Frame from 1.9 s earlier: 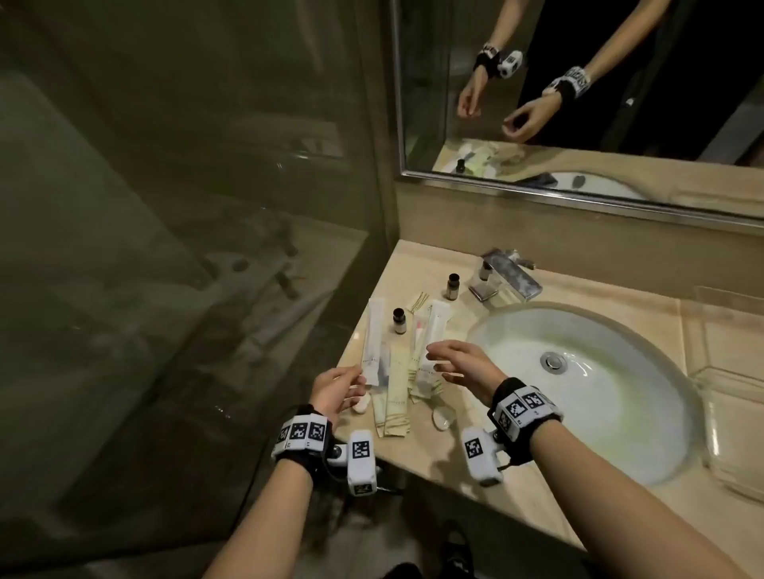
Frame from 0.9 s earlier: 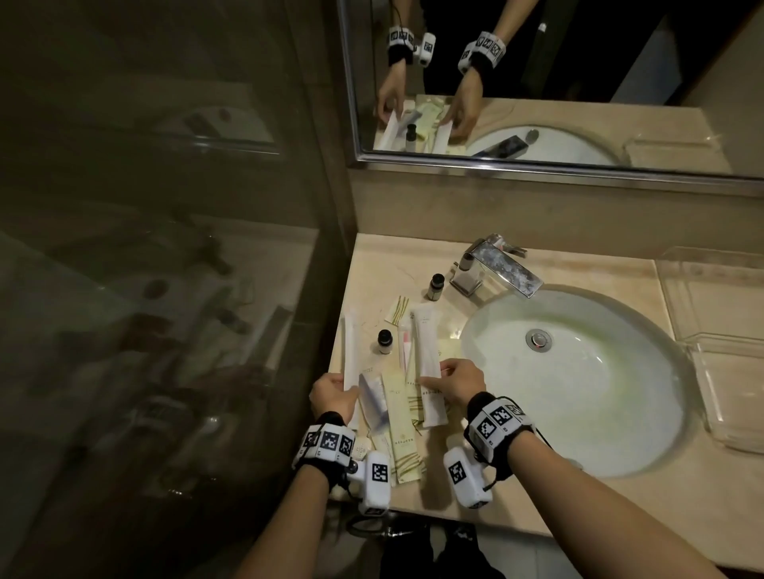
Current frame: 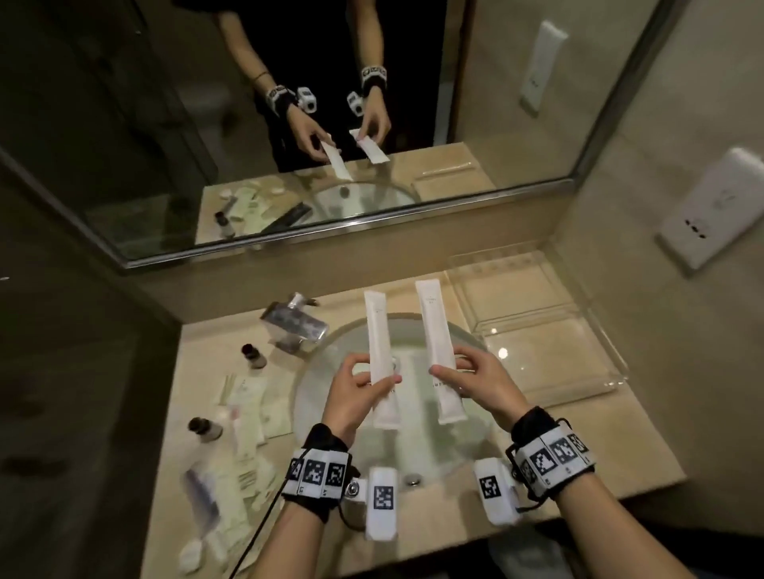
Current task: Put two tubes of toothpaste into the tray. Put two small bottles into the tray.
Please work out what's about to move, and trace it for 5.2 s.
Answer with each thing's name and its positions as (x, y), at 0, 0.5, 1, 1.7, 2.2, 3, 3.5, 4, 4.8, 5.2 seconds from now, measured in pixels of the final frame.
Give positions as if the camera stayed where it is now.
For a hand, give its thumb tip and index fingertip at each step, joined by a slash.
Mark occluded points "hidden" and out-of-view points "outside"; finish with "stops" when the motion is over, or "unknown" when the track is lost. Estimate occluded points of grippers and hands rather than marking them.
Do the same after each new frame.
long white toothpaste packet: (381, 357) (495, 362) (481, 362) (495, 357) (522, 341) (549, 381) stops
long white toothpaste packet: (439, 350) (558, 353) (534, 348) (545, 380) (564, 374) hidden hidden hidden hidden hidden
left hand: (401, 378)/(380, 363) (502, 373)/(494, 366) (489, 372)/(481, 365) (510, 357)/(503, 359) (533, 340)/(521, 342) (512, 385)/(527, 373) (457, 381)/(454, 371) (255, 532)/(249, 519) outside/(169, 573) (192, 513)/(184, 503)
right hand: (434, 367)/(436, 354) (561, 361)/(556, 363) (565, 351)/(554, 350) (568, 372)/(561, 372) (565, 346)/(557, 337) (590, 374)/(578, 361) (523, 328)/(518, 322) (344, 410)/(337, 404) (252, 485)/(253, 476) (250, 454)/(255, 450)

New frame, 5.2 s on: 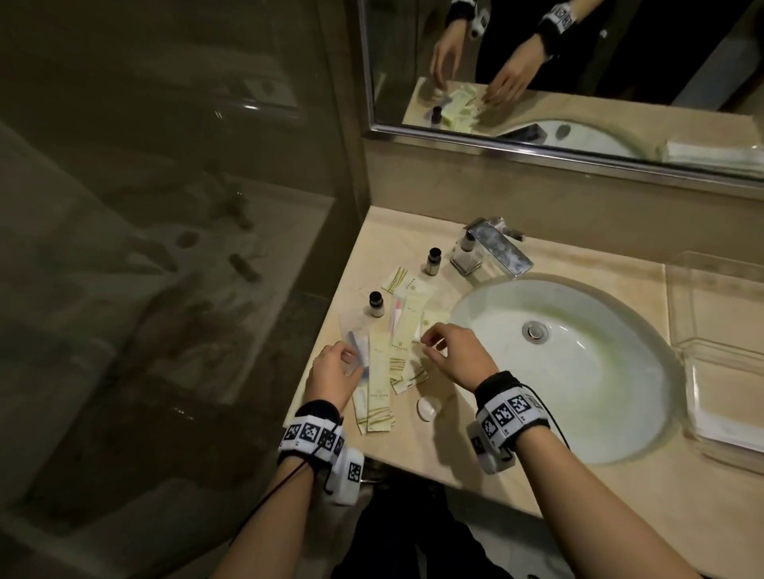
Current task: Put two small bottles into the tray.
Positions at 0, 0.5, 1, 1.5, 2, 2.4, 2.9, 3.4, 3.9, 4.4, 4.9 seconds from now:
small dark bottle with black cap: (376, 303) (374, 305) (373, 286) (481, 251) (694, 351) (753, 388) outside outside outside outside outside
small amber bottle with black cap: (432, 261) (432, 261) (436, 257) (548, 250) (759, 365) outside outside outside outside outside outside
left hand: (362, 368)/(358, 357) (382, 310)/(375, 287) (383, 291)/(379, 279) (494, 254)/(482, 235) (736, 363)/(720, 338) outside outside outside outside outside outside
right hand: (423, 347)/(426, 346) (428, 284)/(444, 268) (423, 258)/(429, 250) (546, 249)/(557, 226) outside outside outside outside outside outside outside

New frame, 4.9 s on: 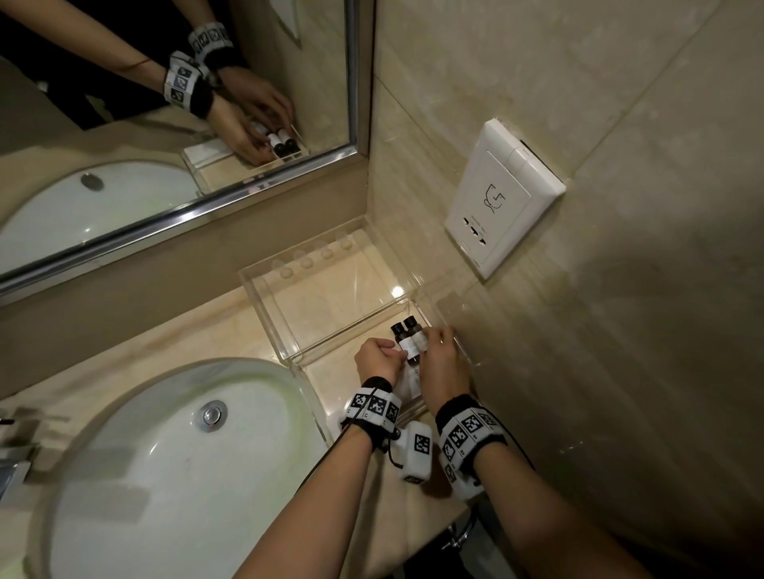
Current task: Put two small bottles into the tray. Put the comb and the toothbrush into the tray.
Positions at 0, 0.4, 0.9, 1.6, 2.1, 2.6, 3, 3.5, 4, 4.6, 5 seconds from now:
long pale green comb packet: outside outside outside outside outside outside outside (165, 516) (274, 442) (264, 426) (272, 417)
long pale green toothbrush packet: outside outside outside outside outside outside outside (236, 428) (351, 366) (343, 359) (334, 364)
left hand: (406, 355)/(394, 348) (331, 374)/(333, 369) outside outside outside outside outside (166, 512)/(162, 495) (268, 437)/(268, 424) (265, 424)/(264, 410) (273, 405)/(269, 396)
right hand: (425, 354)/(424, 335) (375, 348)/(371, 337) (105, 541)/(94, 526) outside outside outside outside (269, 435)/(269, 417) (373, 352)/(394, 338) (356, 369)/(359, 360) (347, 369)/(348, 353)

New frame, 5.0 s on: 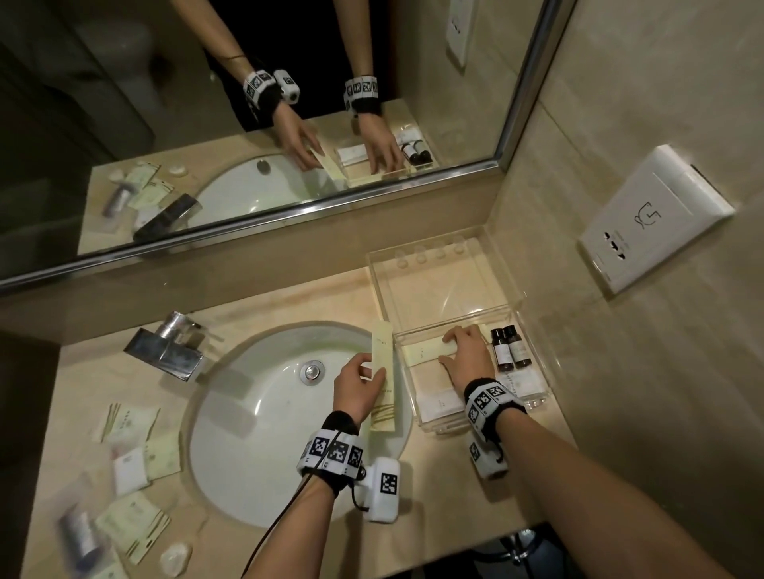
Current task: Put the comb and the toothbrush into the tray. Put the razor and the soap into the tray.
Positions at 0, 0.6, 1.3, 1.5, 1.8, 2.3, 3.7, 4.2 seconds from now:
long pale green comb packet: (382, 376) (411, 345) (444, 342) (445, 344) (447, 345) (441, 346) (446, 338) (446, 338)
long pale green toothbrush packet: (434, 350) (456, 338) hidden hidden hidden hidden hidden hidden
left hand: (382, 369)/(379, 360) (408, 347)/(403, 348) (426, 371)/(431, 357) (423, 369)/(431, 353) (410, 362)/(423, 351) (413, 360)/(418, 350) outside (74, 552)/(31, 559)
right hand: (444, 358)/(448, 344) (437, 367)/(441, 357) (471, 341)/(488, 329) (482, 352)/(481, 333) (481, 350)/(473, 330) (475, 346)/(473, 334) (117, 526)/(118, 523) (104, 489)/(133, 462)

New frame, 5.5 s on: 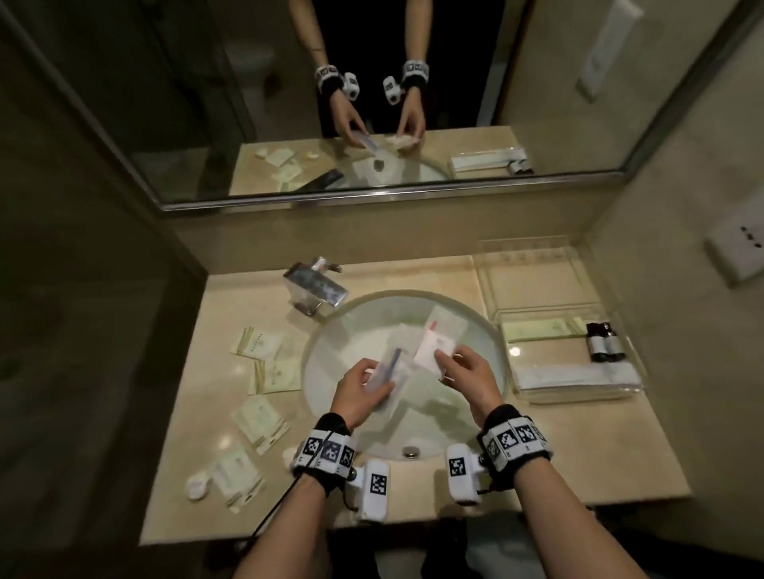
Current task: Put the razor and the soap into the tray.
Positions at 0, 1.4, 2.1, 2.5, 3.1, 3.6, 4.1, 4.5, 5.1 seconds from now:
razor in clear wrapper: (387, 376) (544, 353) (534, 355) stops
white soap in clear wrapper: (436, 346) (584, 349) (571, 334) (587, 337) (572, 349) (576, 349) (576, 349) (556, 352) (562, 351)
left hand: (396, 384)/(383, 374) (530, 348)/(540, 342) (554, 323)/(546, 319) (531, 332)/(535, 325) (548, 360)/(551, 339) (538, 354)/(539, 342) (535, 352)/(535, 341) (528, 359)/(532, 341) (482, 349)/(482, 336)
right hand: (436, 356)/(440, 364) (592, 351)/(598, 350) (592, 342)/(594, 336) (615, 336)/(611, 332) (582, 361)/(590, 344) (610, 352)/(609, 339) (607, 351)/(612, 340) (558, 355)/(558, 335) (537, 326)/(538, 319)

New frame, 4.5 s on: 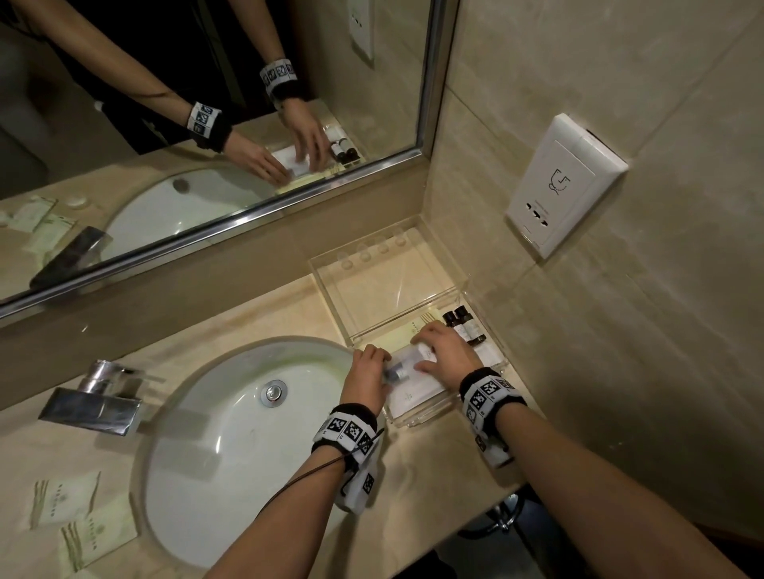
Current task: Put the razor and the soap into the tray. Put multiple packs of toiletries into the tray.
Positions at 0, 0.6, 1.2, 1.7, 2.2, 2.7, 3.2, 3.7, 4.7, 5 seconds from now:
white soap in clear wrapper: (420, 357) (427, 350) (434, 344) (434, 344) (434, 344) (434, 344) (434, 344) (434, 344) hidden hidden
pale green toiletry sachet: hidden outside outside outside outside outside outside (292, 464) (357, 390) (350, 386)
pale green toiletry sachet: outside outside outside outside outside outside (123, 514) (297, 445) (403, 343) (391, 346)
left hand: (390, 383)/(390, 360) (327, 408)/(323, 393) outside outside outside outside outside (265, 444)/(280, 453) (348, 387)/(346, 373) (339, 384)/(339, 370)
right hand: (418, 365)/(415, 341) (378, 358)/(378, 348) (172, 565)/(168, 554) outside outside outside (108, 540)/(130, 520) (304, 470)/(301, 459) (405, 352)/(422, 345) (394, 356)/(402, 356)

